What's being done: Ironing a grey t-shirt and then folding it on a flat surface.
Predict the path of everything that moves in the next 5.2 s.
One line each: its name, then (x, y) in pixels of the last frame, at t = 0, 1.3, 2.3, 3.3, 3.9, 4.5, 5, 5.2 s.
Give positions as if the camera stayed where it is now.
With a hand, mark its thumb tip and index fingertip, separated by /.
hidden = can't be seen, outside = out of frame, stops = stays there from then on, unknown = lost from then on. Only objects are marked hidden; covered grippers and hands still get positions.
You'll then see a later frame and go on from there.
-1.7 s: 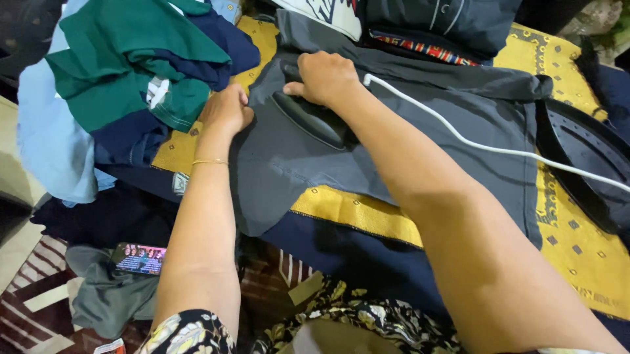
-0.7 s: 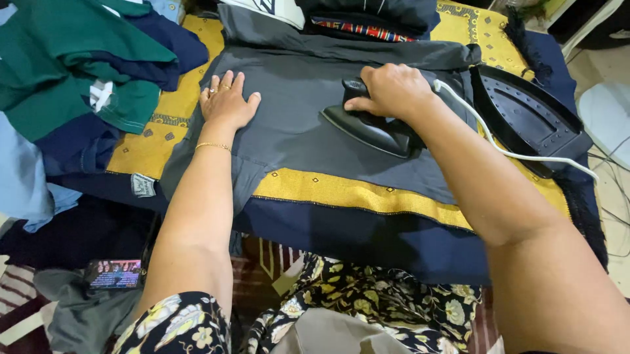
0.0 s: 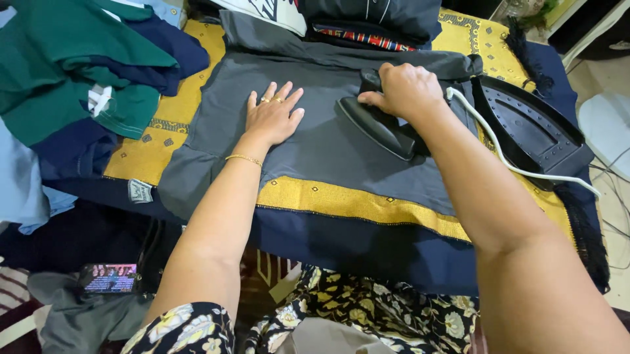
black clothes iron: (384, 123) (439, 145) (457, 164) (467, 175) (452, 174) (417, 164) (392, 161) (381, 163)
left hand: (301, 113)/(300, 91) (311, 112)/(303, 88) (337, 108)/(320, 81) (336, 107)/(319, 82) (334, 106)/(316, 80) (321, 107)/(310, 78) (293, 109)/(288, 85) (293, 109)/(288, 85)
right hand: (359, 99)/(389, 79) (415, 121)/(450, 105) (433, 140)/(469, 125) (447, 156)/(482, 141) (431, 160)/(463, 139) (393, 150)/(425, 129) (364, 150)/(392, 124) (354, 149)/(383, 123)

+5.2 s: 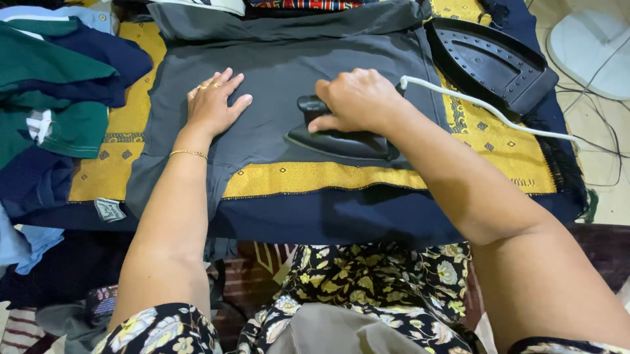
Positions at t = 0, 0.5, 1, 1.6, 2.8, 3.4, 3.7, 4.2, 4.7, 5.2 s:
black clothes iron: (342, 138) (325, 140) (304, 149) (296, 146) (241, 133) (222, 124) (221, 123) (218, 117) (216, 129) (210, 121)
left hand: (249, 100)/(240, 77) (242, 100)/(241, 81) (232, 97)/(238, 82) (187, 94)/(181, 78) (157, 113)/(166, 91) (135, 104)/(142, 88) (157, 113)/(150, 118) (171, 136)/(157, 119) (128, 106)/(136, 101) (133, 113)/(137, 104)
right hand: (311, 129)/(336, 97) (294, 135)/(317, 101) (274, 148)/(294, 113) (258, 142)/(283, 109) (206, 125)/(227, 91) (183, 111)/(202, 81) (181, 107)/(203, 78) (178, 100)/(199, 72) (178, 119)/(196, 89) (167, 96)/(190, 72)

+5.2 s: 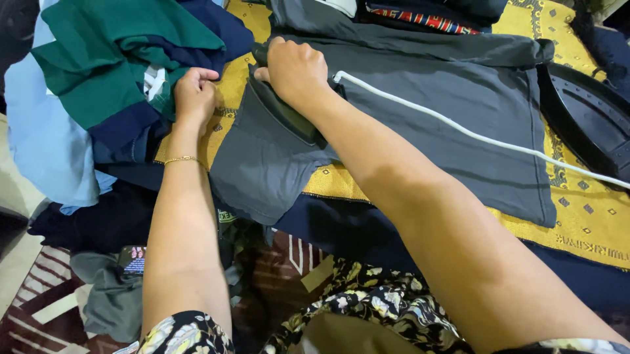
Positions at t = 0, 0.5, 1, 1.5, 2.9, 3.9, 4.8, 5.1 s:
black clothes iron: (288, 108) (290, 129) (319, 117) (317, 100) (425, 135) (499, 147) (511, 167) (490, 134)
left hand: (210, 84)/(215, 76) (204, 79)/(214, 74) (249, 82)/(228, 80) (245, 78)/(231, 72) (295, 99)/(290, 72) (379, 129)/(380, 96) (377, 129)/(377, 98) (373, 127)/(374, 96)
right hand: (256, 76)/(282, 56) (257, 118)/(277, 90) (286, 88)/(314, 71) (289, 73)/(315, 53) (397, 113)/(431, 89) (477, 118)/(521, 101) (490, 141)/(535, 128) (474, 100)/(513, 90)

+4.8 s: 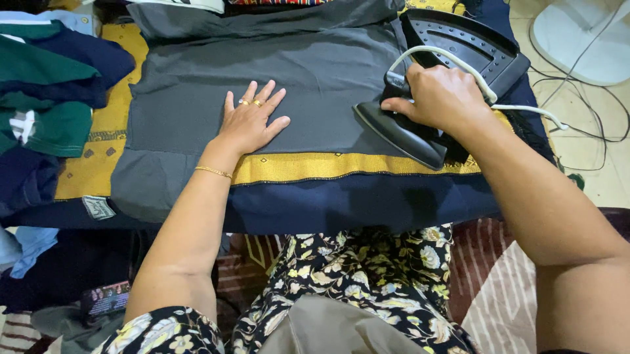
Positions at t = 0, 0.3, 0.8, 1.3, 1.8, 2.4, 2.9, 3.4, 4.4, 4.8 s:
black clothes iron: (408, 128) (386, 102) (330, 104) (310, 100) (285, 100) (257, 100) (226, 105) (214, 104) (191, 106) (202, 87)
grey t-shirt: (290, 98) (290, 98) (290, 98) (290, 98) (290, 98) (290, 98) (269, 132) (273, 125) (295, 99) (277, 118)
left hand: (288, 122)/(282, 93) (284, 121)/(279, 92) (238, 106)/(227, 89) (163, 75)/(139, 74) (174, 78)/(155, 73) (155, 84)/(126, 70) (149, 120)/(139, 124) (139, 123)/(117, 109) (134, 122)/(110, 113) (139, 127)/(132, 106)
right hand: (383, 108)/(418, 87) (361, 74)/(393, 57) (298, 83)/(325, 59) (281, 84)/(306, 56) (255, 97)/(276, 63) (226, 99)/(245, 63) (193, 99)/(211, 66) (179, 99)/(196, 63) (153, 99)/(166, 65) (161, 66)/(181, 41)

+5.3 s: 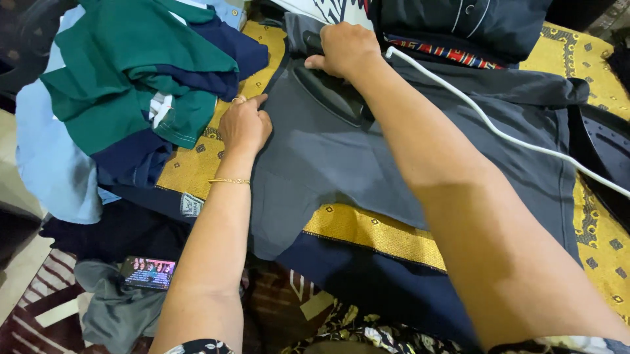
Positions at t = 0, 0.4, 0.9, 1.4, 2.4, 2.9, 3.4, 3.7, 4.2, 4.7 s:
black clothes iron: (333, 88) (361, 90) (439, 116) (494, 133) (566, 193) (556, 199) (561, 174) (543, 142) (567, 194) (495, 176)
left hand: (259, 112)/(264, 97) (256, 111)/(261, 96) (258, 107)/(260, 93) (371, 118)/(355, 87) (368, 121)/(354, 89) (364, 116)/(348, 85) (342, 105)/(325, 77) (343, 105)/(327, 77) (343, 104)/(326, 77) (300, 108)/(287, 83)
right hand: (308, 65)/(332, 44) (332, 64)/(360, 44) (413, 87)/(447, 66) (479, 99)/(514, 88) (546, 155)/(594, 146) (532, 176)/(578, 159) (558, 130)/(605, 127) (545, 103)/(591, 100) (550, 155)/(594, 148) (471, 147)/(508, 133)

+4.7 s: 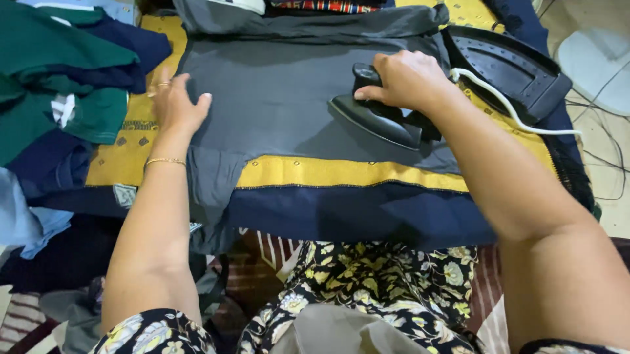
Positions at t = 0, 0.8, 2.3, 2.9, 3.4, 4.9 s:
black clothes iron: (386, 116) (315, 133) (365, 104) (279, 89) (262, 97) (236, 103)
grey t-shirt: (310, 100) (267, 99) (300, 85) (308, 113) (309, 86) (309, 86)
left hand: (210, 96)/(191, 75) (171, 103)/(161, 110) (245, 86)/(238, 28) (192, 117)/(172, 116) (190, 122)/(174, 119) (173, 114)/(165, 109)
right hand: (357, 95)/(388, 76) (283, 129)/(304, 97) (339, 79)/(374, 59) (242, 65)/(271, 34) (227, 78)/(250, 53) (204, 80)/(224, 58)

